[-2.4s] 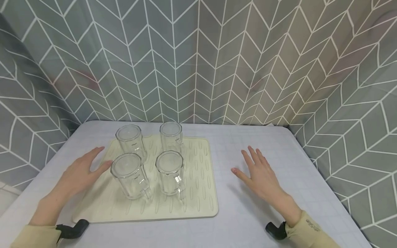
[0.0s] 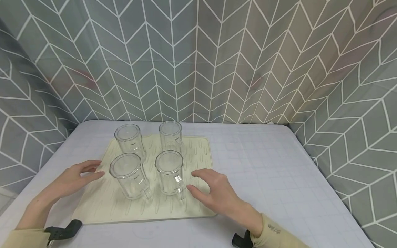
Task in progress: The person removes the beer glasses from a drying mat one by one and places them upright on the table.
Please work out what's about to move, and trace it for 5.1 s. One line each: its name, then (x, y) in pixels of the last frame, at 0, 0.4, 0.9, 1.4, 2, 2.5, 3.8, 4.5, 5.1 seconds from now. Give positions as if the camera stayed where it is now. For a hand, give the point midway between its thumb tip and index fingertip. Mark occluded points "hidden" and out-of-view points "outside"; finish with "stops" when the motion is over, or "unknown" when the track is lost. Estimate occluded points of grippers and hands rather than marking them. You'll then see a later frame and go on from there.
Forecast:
clear glass beer mug: (171, 172) (171, 172) (171, 172) (171, 173) (170, 172) (172, 173) (189, 165) (198, 161) (203, 159)
right hand: (188, 183) (180, 191) (178, 195) (178, 195) (180, 196) (184, 195) (202, 184) (212, 179) (217, 176)

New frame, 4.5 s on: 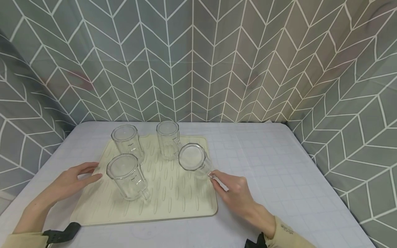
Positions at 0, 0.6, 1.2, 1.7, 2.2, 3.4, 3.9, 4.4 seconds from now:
clear glass beer mug: (196, 161) (200, 159) (204, 156) stops
left hand: (94, 171) (94, 168) (96, 145) (131, 146) (164, 151) (198, 153) stops
right hand: (210, 179) (215, 176) (219, 172) stops

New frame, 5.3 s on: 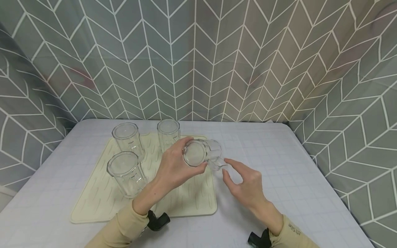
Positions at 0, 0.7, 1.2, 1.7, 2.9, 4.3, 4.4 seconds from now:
clear glass beer mug: (202, 152) (201, 148) (201, 146) (202, 144) (207, 143) (212, 140) (212, 140)
right hand: (224, 167) (227, 164) (224, 162) (222, 159) (225, 157) (231, 154) (231, 154)

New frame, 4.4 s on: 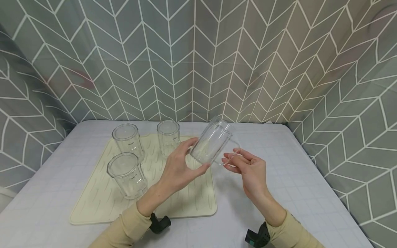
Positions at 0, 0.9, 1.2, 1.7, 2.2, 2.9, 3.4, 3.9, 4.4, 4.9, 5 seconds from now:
clear glass beer mug: (212, 141) (219, 139) (221, 138) (225, 137) (231, 134) (238, 130) (242, 129) (248, 127) (257, 126) (264, 126) (266, 126)
left hand: (202, 153) (197, 149) (191, 144) (169, 132) (123, 115) (82, 110) (86, 123) (88, 135) (91, 142) (95, 146) (96, 147)
right hand: (230, 155) (236, 150) (238, 149) (241, 147) (247, 144) (253, 141) (256, 140) (262, 137) (270, 136) (277, 136) (279, 136)

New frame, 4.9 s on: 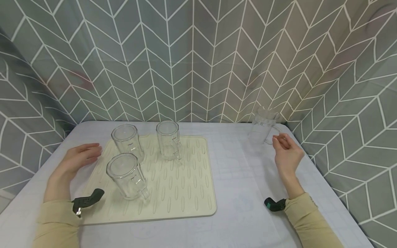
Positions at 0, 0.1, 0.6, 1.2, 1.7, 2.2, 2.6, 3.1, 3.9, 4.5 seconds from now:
clear glass beer mug: (263, 126) (265, 126) (272, 127) (277, 130) (280, 132) stops
right hand: (276, 136) (278, 136) (286, 137) (290, 140) (291, 143) (292, 143) (292, 144) (295, 142) (300, 134) (281, 131)

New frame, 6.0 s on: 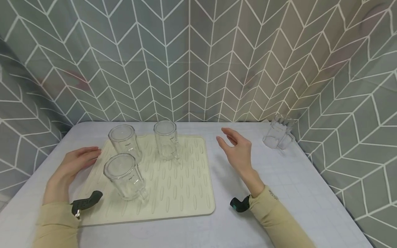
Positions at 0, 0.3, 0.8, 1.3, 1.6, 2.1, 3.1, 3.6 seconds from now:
right hand: (219, 134) (211, 134) (196, 135) (181, 139) (176, 144) (174, 151) stops

